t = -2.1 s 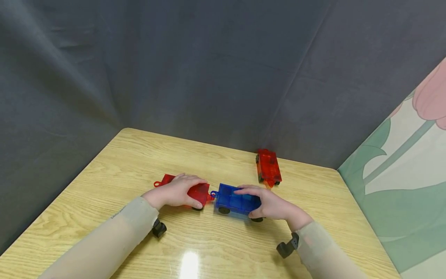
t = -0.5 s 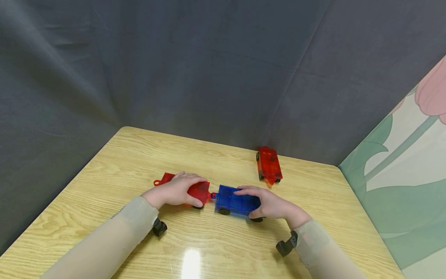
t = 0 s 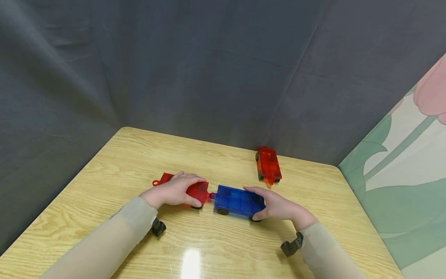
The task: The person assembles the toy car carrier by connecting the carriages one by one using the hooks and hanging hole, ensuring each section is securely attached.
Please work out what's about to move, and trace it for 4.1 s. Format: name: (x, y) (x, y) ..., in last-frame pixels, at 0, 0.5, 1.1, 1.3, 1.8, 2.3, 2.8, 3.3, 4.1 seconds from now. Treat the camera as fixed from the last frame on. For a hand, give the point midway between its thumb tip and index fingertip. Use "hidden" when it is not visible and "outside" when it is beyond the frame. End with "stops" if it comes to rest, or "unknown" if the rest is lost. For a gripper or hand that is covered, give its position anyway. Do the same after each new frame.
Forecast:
red translucent toy carriage: (183, 188) (181, 187) (171, 186) stops
blue translucent toy carriage: (240, 201) (239, 201) (229, 199) (228, 199) (228, 199) (228, 199) (228, 199) (228, 199) hidden
left hand: (209, 193) (208, 192) (196, 189) (200, 185) (248, 199) (253, 200) stops
right hand: (253, 202) (259, 204) (252, 203) (252, 202) (252, 202) (251, 202) (252, 202) (270, 167) (273, 159)

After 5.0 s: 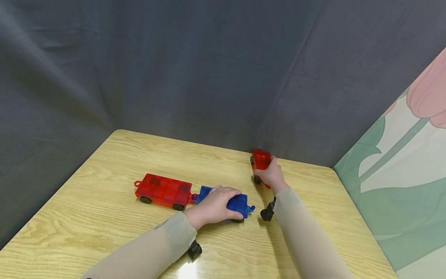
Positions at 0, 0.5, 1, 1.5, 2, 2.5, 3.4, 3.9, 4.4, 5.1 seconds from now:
red translucent toy carriage: (264, 166) (266, 164) (273, 169) (281, 175) (280, 188) (283, 200) (285, 210) (285, 212) (282, 215) (281, 215)
right hand: (270, 164) (271, 163) (279, 169) (288, 177) (287, 191) (290, 202) (291, 212) (291, 214) stops

